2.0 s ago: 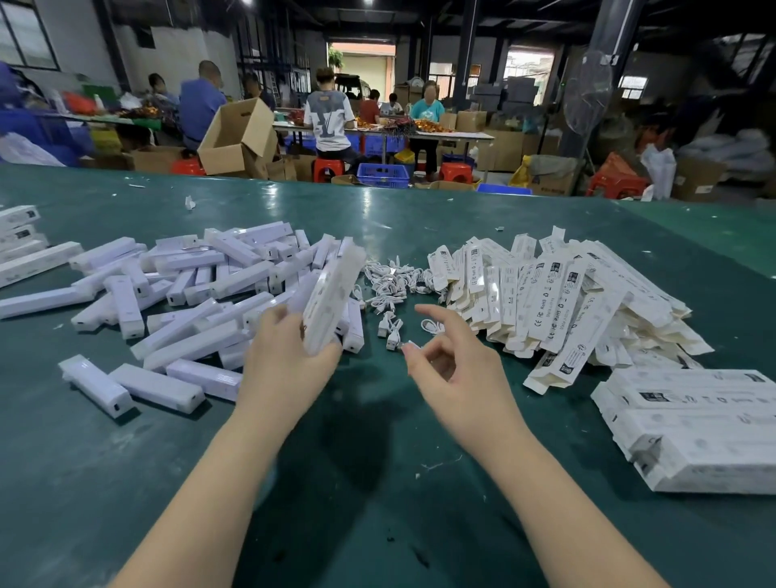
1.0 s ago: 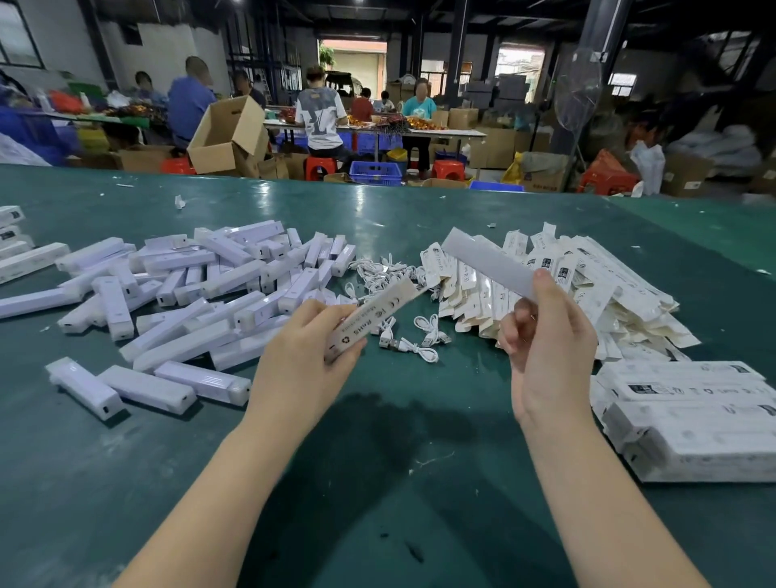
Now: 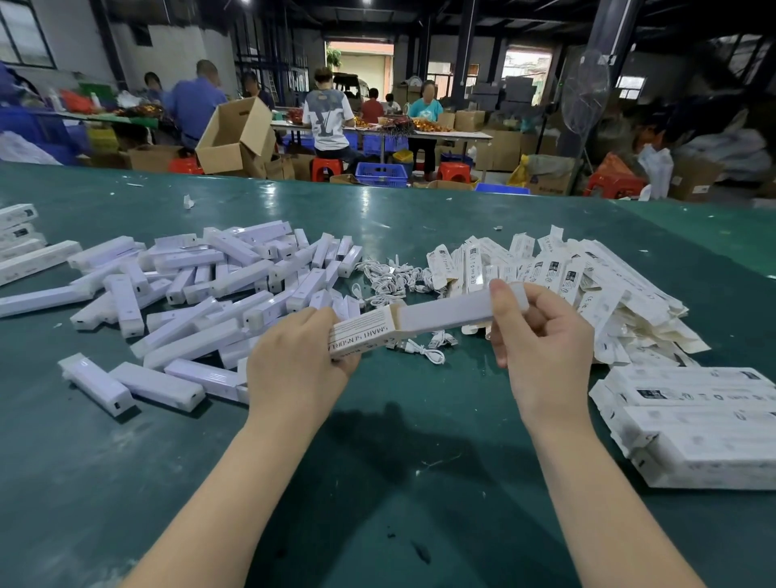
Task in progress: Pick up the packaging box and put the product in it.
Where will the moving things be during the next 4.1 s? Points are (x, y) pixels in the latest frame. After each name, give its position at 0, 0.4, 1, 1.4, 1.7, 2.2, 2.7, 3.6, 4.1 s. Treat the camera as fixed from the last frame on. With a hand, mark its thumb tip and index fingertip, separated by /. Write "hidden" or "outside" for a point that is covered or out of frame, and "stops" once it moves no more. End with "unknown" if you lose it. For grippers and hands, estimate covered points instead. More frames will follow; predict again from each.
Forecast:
white printed packaging box: (346, 338) (356, 342) (356, 317) (347, 340) (350, 350) (343, 357) (354, 340) (353, 358) (347, 349)
white light bar: (461, 310) (427, 316) hidden hidden hidden hidden hidden hidden hidden
coiled white cable: (423, 352) (423, 352) (423, 353) (399, 352) (397, 359) (394, 348) (462, 293) (419, 343) hidden
left hand: (346, 352)/(329, 347) (361, 350)/(345, 344) (367, 331)/(356, 351) (384, 337)/(388, 344) (402, 357)/(400, 362) (394, 352)/(392, 346) (355, 340)/(334, 358) (359, 372)/(350, 355) (360, 349)/(351, 342)
right hand: (498, 280)/(487, 302) (437, 306)/(454, 305) (436, 363)/(426, 368) (416, 351)/(416, 332) (414, 353)/(403, 337) (386, 371)/(389, 322) (464, 296)/(476, 278) (415, 347)/(421, 336) (413, 342)/(395, 327)

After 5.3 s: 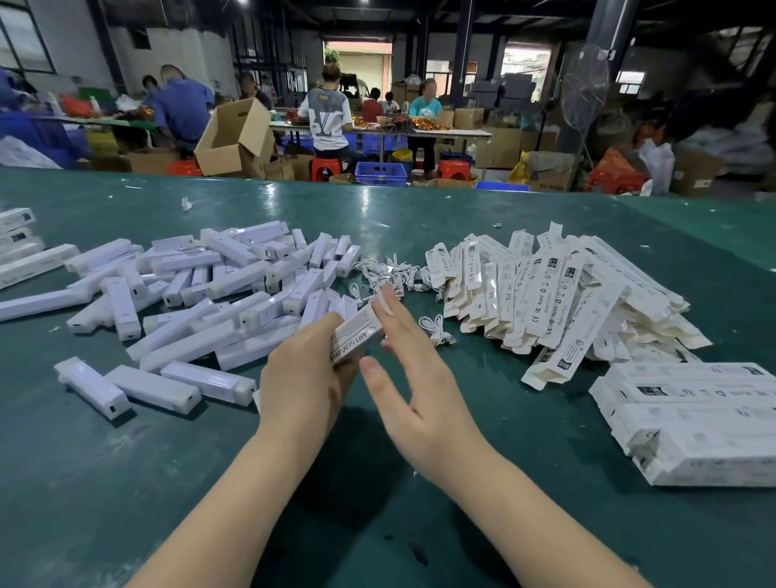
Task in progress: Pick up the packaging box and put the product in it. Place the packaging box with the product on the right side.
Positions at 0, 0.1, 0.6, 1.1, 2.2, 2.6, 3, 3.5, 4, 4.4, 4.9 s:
white printed packaging box: (343, 339) (344, 342) (360, 351) (365, 350) (434, 330) (611, 313) (647, 356) (710, 360) stops
left hand: (353, 346)/(340, 347) (352, 347)/(339, 349) (369, 351)/(356, 350) (371, 355)/(359, 353) (405, 360)/(397, 339) (399, 337)/(409, 325) (398, 337)/(408, 349) (369, 334)/(374, 349) (333, 351)/(331, 338) (334, 347)/(339, 337) (342, 347)/(357, 343)
right hand: (366, 357)/(371, 295) (365, 358)/(367, 285) (406, 323)/(404, 299) (408, 323)/(402, 304) (474, 321)/(455, 278) (607, 324)/(587, 306) (660, 367)/(616, 337) (598, 333)/(598, 317) (511, 352)/(518, 336) (524, 337)/(508, 333) (542, 328)/(528, 336)

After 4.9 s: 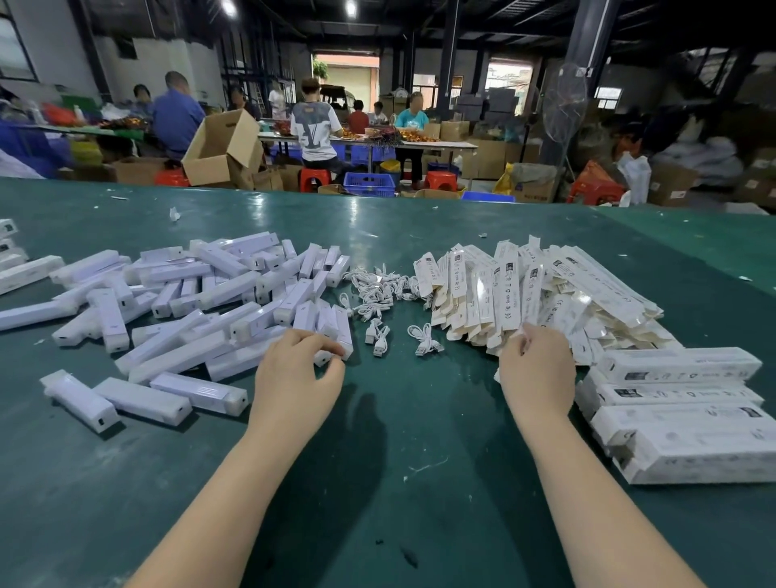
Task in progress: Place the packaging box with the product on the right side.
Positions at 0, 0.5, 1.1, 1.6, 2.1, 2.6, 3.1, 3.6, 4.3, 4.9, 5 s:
white printed packaging box: (531, 303) (403, 267) (321, 339) (324, 339) (297, 338) (297, 342) (307, 343) (310, 349) (331, 356) (320, 315) (329, 334)
left hand: (332, 357)/(347, 353) (372, 333)/(380, 327) (327, 306)/(330, 320) (326, 305)/(334, 314) (275, 289)/(313, 310) (290, 292)/(322, 319) (304, 294)/(334, 323) (306, 295)/(336, 320) (329, 303)/(354, 340) (307, 356)/(297, 368) (311, 373)/(303, 378)
right hand: (527, 336)/(513, 343) (467, 310)/(469, 292) (381, 367)/(369, 365) (368, 356)/(347, 374) (354, 392)/(374, 377) (348, 409)/(358, 418) (363, 398)/(360, 420) (358, 387)/(352, 362) (334, 399)/(359, 318) (353, 383)/(387, 289) (360, 379)/(385, 292)

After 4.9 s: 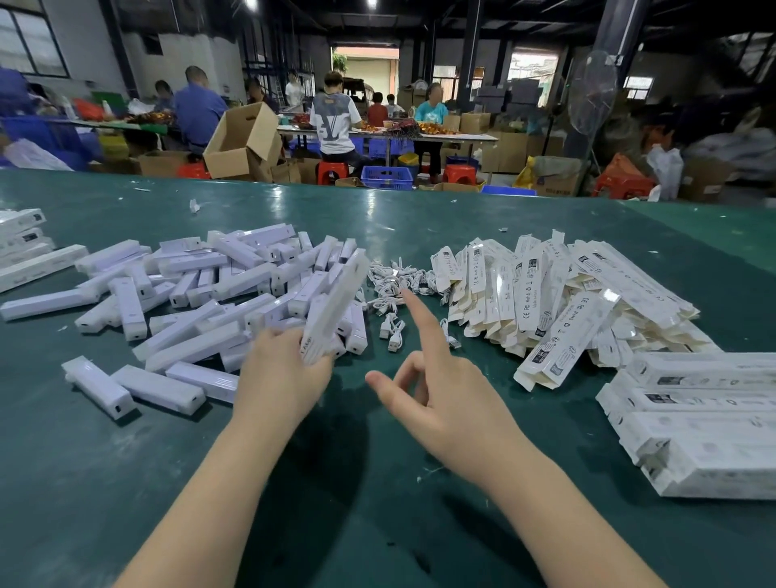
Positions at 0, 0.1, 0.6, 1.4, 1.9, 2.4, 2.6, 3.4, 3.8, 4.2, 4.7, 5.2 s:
white printed packaging box: (335, 306) (343, 326) (373, 324) (392, 345) (389, 334) (392, 338) (402, 343) (402, 345) (409, 352) (401, 315) (350, 302) (353, 297)
white light bar: (315, 318) (318, 319) (435, 328) (527, 302) (524, 305) (514, 305) (515, 303) (524, 312) (510, 319) hidden hidden hidden
left hand: (322, 348)/(311, 360) (325, 366)/(317, 370) (397, 378)/(399, 366) (395, 369)/(358, 349) (395, 353)/(364, 339) (383, 357)/(361, 347) (393, 371)/(365, 361) (393, 368)/(380, 342) (398, 373)/(394, 341) (405, 352)/(392, 345) (392, 320)/(377, 325) (379, 325)/(366, 333)
right hand: (367, 377)/(405, 281) (374, 374)/(403, 284) (411, 381)/(387, 334) (561, 263)/(587, 273) (555, 269)/(560, 288) (543, 266)/(540, 255) (542, 270)/(541, 248) (551, 278)/(536, 277) (528, 278)/(521, 282) (494, 294)/(490, 270) (441, 360)/(435, 324) (428, 367)/(421, 336)

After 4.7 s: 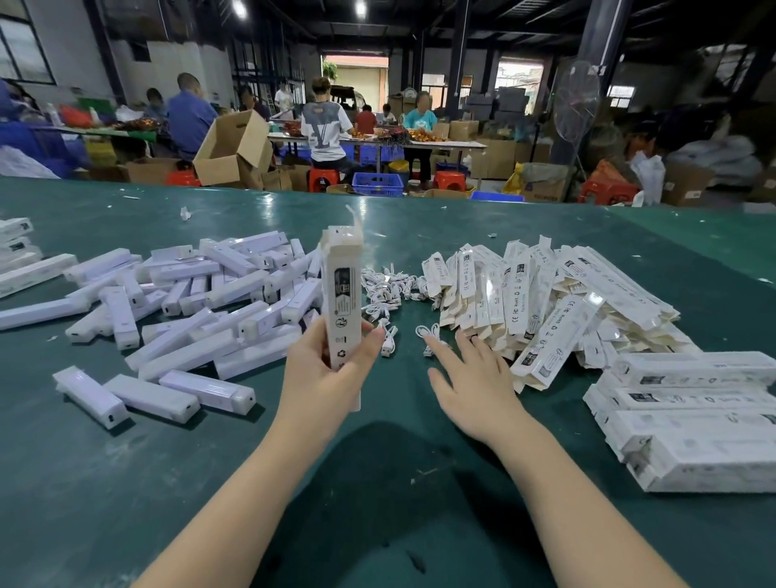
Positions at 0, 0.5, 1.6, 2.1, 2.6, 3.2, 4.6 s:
white printed packaging box: (343, 309) (346, 304) (374, 343) (377, 360) (356, 351) (352, 354) (383, 359)
coiled white cable: (429, 338) (430, 340) (480, 304) (450, 337) (394, 365) (393, 364) hidden
left hand: (385, 326)/(370, 332) (372, 331)/(360, 340) (352, 359)/(343, 350) (356, 376)/(354, 360) (404, 352)/(400, 356) (395, 366)/(396, 366) (359, 376)/(363, 359)
right hand: (433, 365)/(427, 329) (421, 372)/(413, 342) (492, 305)/(478, 280) (459, 324)/(454, 307) (403, 353)/(393, 320) (390, 394)/(389, 337) (435, 337)/(439, 338)

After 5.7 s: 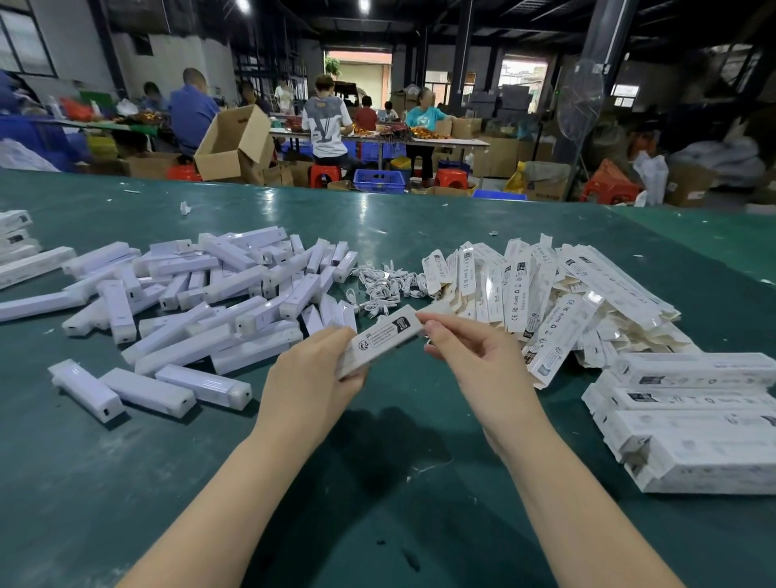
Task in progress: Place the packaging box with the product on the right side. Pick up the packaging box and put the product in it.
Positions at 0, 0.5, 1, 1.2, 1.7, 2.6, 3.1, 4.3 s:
white printed packaging box: (373, 343) (381, 341) (375, 341) (367, 337) (437, 327) (701, 396) (704, 391) (701, 388)
left hand: (363, 361)/(353, 349) (365, 365)/(359, 354) (356, 369)/(355, 344) (353, 365)/(348, 341) (412, 360)/(409, 339) (413, 365)/(417, 355) (403, 368)/(415, 366) (294, 361)/(282, 355)
right hand: (424, 321)/(413, 312) (428, 316)/(424, 295) (422, 316)/(408, 294) (394, 333)/(394, 289) (486, 303)/(488, 258) (729, 402)/(666, 377) (649, 399)/(657, 379) (472, 350)/(479, 321)

